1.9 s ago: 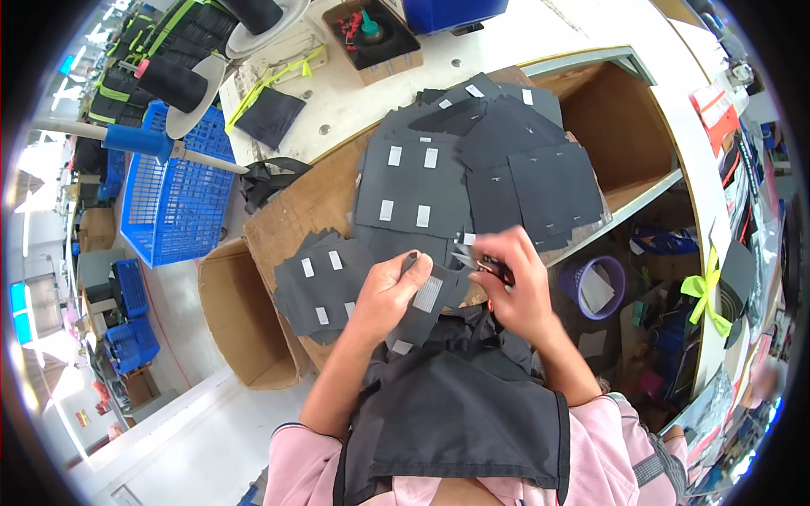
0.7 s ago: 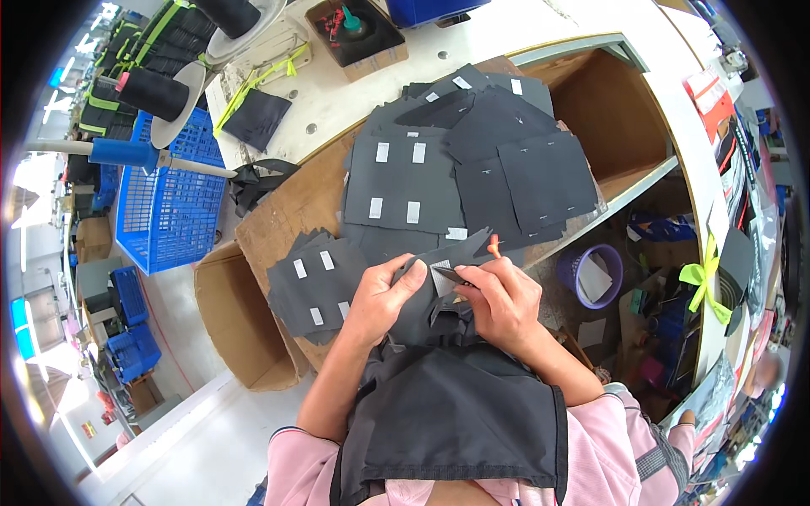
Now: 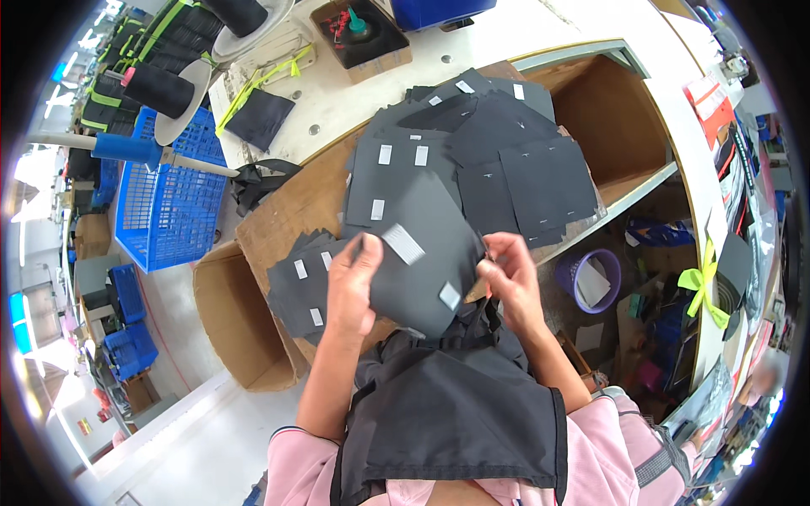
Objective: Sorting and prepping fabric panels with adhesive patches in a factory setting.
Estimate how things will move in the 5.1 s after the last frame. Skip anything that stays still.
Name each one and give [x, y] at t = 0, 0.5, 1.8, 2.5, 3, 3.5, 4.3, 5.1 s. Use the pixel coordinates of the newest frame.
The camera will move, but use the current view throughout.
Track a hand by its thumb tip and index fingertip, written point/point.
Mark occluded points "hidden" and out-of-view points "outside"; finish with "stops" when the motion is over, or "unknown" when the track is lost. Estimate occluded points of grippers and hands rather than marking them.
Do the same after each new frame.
thread snips with orange cord: [489, 257] [486, 254] [487, 272] [480, 288] [476, 288] [466, 284] [439, 235] [445, 241]
dark fabric panel with white patches: [420, 256] [428, 244] [418, 292] [434, 296] [433, 296] [428, 295] [311, 284] [311, 284]
dark fabric panel with white patches: [397, 176] [397, 176] [397, 176] [397, 176] [397, 176] [397, 176] [397, 176] [350, 185]
left hand: [372, 235]/[392, 233] [399, 247]/[353, 195] [418, 251]/[428, 258] [426, 260]/[424, 271] [427, 259]/[427, 275] [424, 250]/[425, 278] [315, 261]/[284, 249] [356, 213]/[350, 217]
right hand: [478, 262]/[481, 245] [462, 258]/[464, 252] [471, 283]/[476, 256] [471, 292]/[478, 269] [469, 294]/[474, 275] [469, 289]/[470, 270] [433, 243]/[444, 212] [435, 244]/[420, 225]

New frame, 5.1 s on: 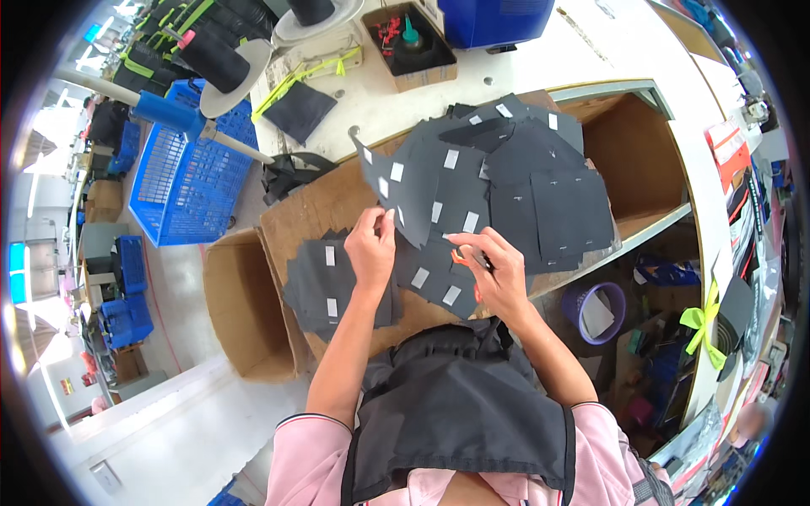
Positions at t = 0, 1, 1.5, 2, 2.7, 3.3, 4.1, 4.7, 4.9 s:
thread snips with orange cord: [478, 256] [500, 295] [508, 291] [507, 277] [481, 305] [511, 244] [533, 250] [502, 264] [501, 262]
dark fabric panel with white patches: [395, 190] [441, 315] [442, 316] [433, 321] [435, 323] [426, 239] [445, 279] [449, 288] [444, 303]
left hand: [392, 218]/[386, 222] [462, 274]/[468, 284] [462, 275]/[470, 286] [442, 313]/[445, 297] [447, 311]/[450, 295] [397, 294]/[391, 272] [444, 245]/[450, 241] [439, 257]/[448, 259] [423, 265]/[429, 260]
right hand: [467, 257]/[458, 237] [497, 303]/[502, 283] [498, 297]/[505, 278] [491, 289]/[501, 276] [485, 308]/[486, 291] [486, 256]/[482, 240] [519, 258]/[538, 227] [485, 277]/[491, 245] [482, 282]/[480, 268]

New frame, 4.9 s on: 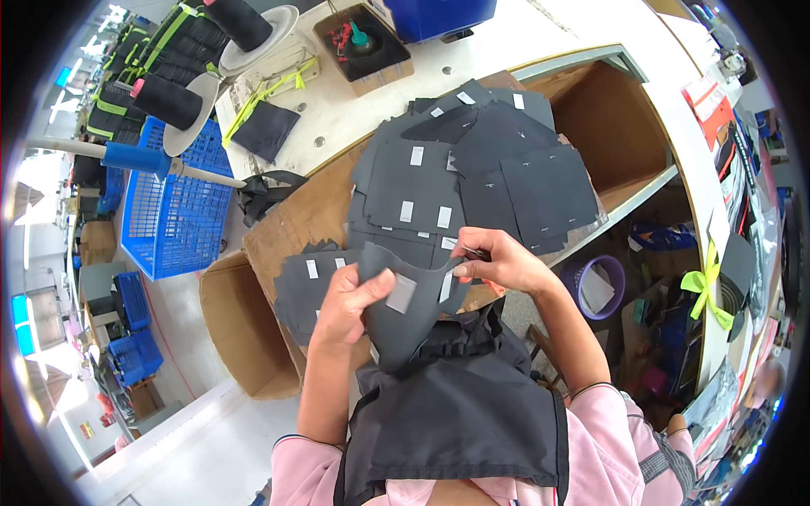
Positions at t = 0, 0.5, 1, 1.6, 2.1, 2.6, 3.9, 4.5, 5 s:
thread snips with orange cord: [473, 253] [468, 251] [446, 284] [455, 285] [463, 261] [531, 189] [536, 271] [486, 264] [478, 278]
dark fabric panel with white patches: [405, 306] [417, 316] [404, 316] [403, 320] [329, 302] [321, 305] [309, 302] stops
dark fabric panel with white patches: [549, 195] [549, 195] [549, 195] [549, 195] [549, 195] [551, 189] [451, 294] [418, 309] [411, 317]
left hand: [389, 268]/[397, 261] [421, 277]/[425, 272] [412, 271]/[418, 276] [408, 269]/[413, 277] [293, 276]/[287, 274] [348, 259]/[321, 234] [443, 256]/[448, 233] [441, 247]/[450, 245] [439, 265]/[447, 268]
right hand: [456, 276]/[452, 262] [448, 275]/[447, 264] [454, 292]/[452, 272] [457, 289]/[458, 272] [458, 264]/[462, 249] [517, 198]/[547, 173] [524, 282]/[535, 277] [488, 274]/[492, 247] [485, 288]/[485, 266]

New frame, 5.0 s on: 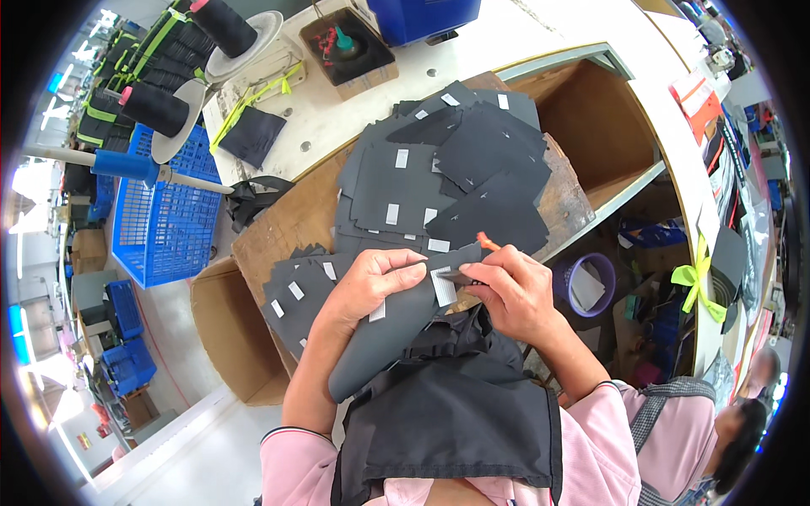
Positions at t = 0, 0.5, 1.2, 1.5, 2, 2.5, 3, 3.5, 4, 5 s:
thread snips with orange cord: [463, 278] [477, 282] [475, 289] [478, 286] [477, 255] [472, 286] [480, 229] [493, 267] [491, 269] [485, 267]
dark fabric panel with white patches: [396, 319] [389, 323] [380, 331] [384, 335] [376, 329] [370, 325] [385, 234] [431, 312] [397, 283] [457, 288]
left hand: [424, 267]/[433, 270] [423, 276]/[430, 278] [427, 278]/[436, 280] [433, 282]/[440, 285] [417, 320]/[418, 299] [414, 310]/[408, 293] [362, 301]/[347, 261] [399, 263]/[406, 215] [406, 246]/[408, 235] [418, 263]/[416, 231]
right hand: [471, 289]/[469, 266] [473, 292]/[474, 272] [472, 296]/[473, 271] [477, 297]/[477, 274] [463, 273]/[473, 252] [455, 295]/[457, 274] [450, 244]/[449, 234] [473, 292]/[465, 289] [482, 264]/[477, 232] [473, 263]/[476, 240]

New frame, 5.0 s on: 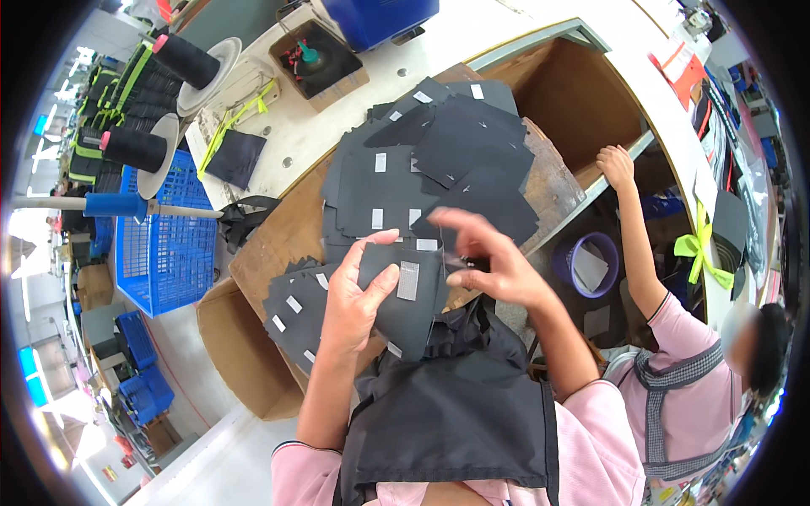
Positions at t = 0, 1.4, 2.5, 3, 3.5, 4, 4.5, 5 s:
thread snips with orange cord: [468, 263] [456, 288] [467, 299] [444, 301] [484, 277] [450, 288] [445, 284] [465, 222]
dark fabric panel with white patches: [404, 295] [421, 311] [426, 315] [421, 316] [426, 311] [427, 317] [416, 318] [316, 319]
dark fabric panel with white patches: [494, 213] [494, 213] [494, 213] [494, 213] [494, 213] [494, 213] [494, 213] [471, 221]
left hand: [398, 267]/[394, 235] [428, 297]/[421, 285] [432, 307]/[426, 298] [429, 304]/[420, 295] [431, 303]/[423, 295] [435, 306]/[427, 297] [418, 302]/[413, 290] [301, 313]/[274, 284]
right hand: [456, 260]/[457, 237] [458, 295]/[456, 276] [471, 305]/[460, 287] [446, 290]/[437, 281] [456, 290]/[465, 280] [465, 295]/[456, 276] [455, 286]/[447, 269] [459, 230]/[458, 222]

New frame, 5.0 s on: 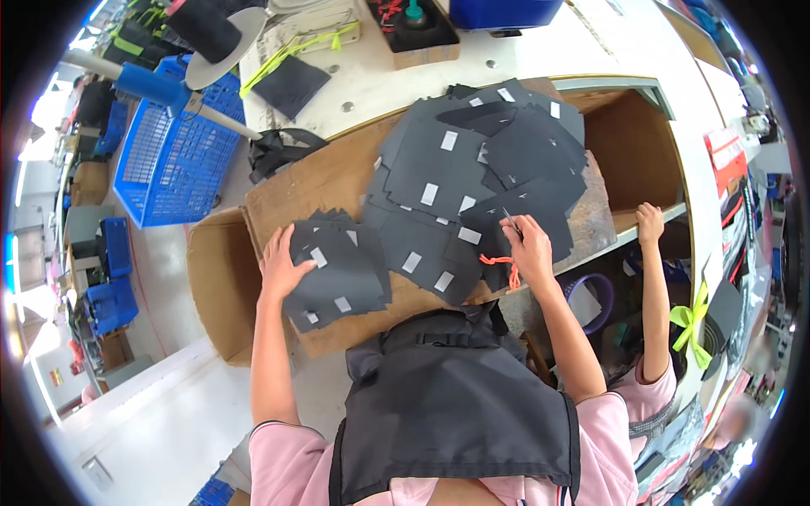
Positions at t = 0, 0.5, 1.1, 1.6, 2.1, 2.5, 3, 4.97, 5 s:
thread snips with orange cord: [514, 226] [521, 209] [519, 254] [524, 249] [512, 271] [518, 274] [528, 273] [488, 284] [489, 284]
dark fabric panel with white patches: [518, 228] [520, 247] [509, 235] [468, 284] [472, 287] [478, 293] [476, 297] [453, 296] [454, 296]
left hand: [315, 264]/[296, 225] [439, 233]/[438, 220] [487, 237]/[492, 229] [486, 249]/[489, 247] [482, 259]/[484, 260] [483, 263]/[485, 268] [482, 264]/[483, 267] [462, 255]/[456, 273] [463, 256]/[457, 273]
right hand: [505, 232]/[507, 225] [522, 219]/[528, 208] [499, 253]/[488, 235] [511, 252]/[523, 234] [518, 281]/[525, 263] [524, 286]/[529, 268] [525, 282]/[533, 264] [488, 295]/[500, 278] [490, 296]/[502, 279]

